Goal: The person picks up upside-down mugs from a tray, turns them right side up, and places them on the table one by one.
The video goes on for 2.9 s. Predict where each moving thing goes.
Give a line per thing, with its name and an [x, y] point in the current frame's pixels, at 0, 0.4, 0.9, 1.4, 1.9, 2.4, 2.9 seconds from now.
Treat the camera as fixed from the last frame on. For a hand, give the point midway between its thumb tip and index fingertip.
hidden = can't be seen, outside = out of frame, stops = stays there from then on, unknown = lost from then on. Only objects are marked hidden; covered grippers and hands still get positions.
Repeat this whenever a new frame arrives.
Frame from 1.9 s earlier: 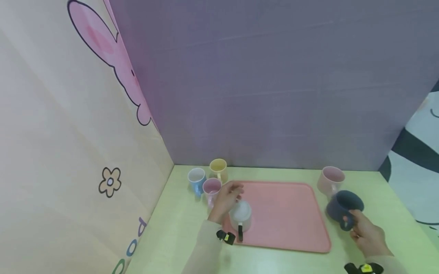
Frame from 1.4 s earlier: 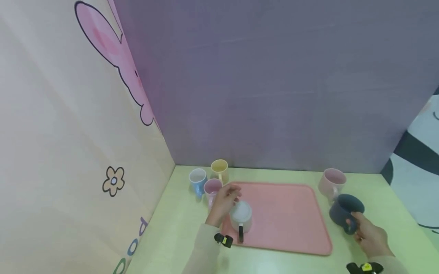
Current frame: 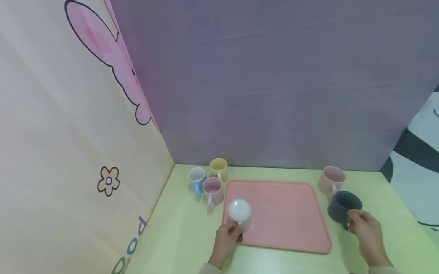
white mug with black rim and handle: [240, 214] [240, 214] [239, 214] [240, 213] [246, 213] [251, 204] [257, 197]
left hand: [244, 229] [245, 228] [245, 228] [245, 229] [249, 228] [253, 219] [260, 213]
right hand: [349, 210] [346, 213] [343, 214] [340, 215] [339, 216] [331, 217] [314, 211]

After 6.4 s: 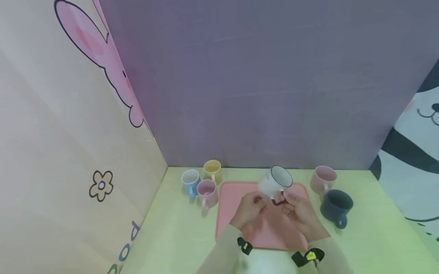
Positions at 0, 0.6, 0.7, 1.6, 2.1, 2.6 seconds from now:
white mug with black rim and handle: [276, 183] [289, 173] [291, 171] [295, 169] [295, 169] hidden
left hand: [268, 200] [255, 193] [253, 194] [247, 207] [246, 209] unknown
right hand: [283, 193] [292, 181] [294, 178] [297, 177] [297, 176] unknown

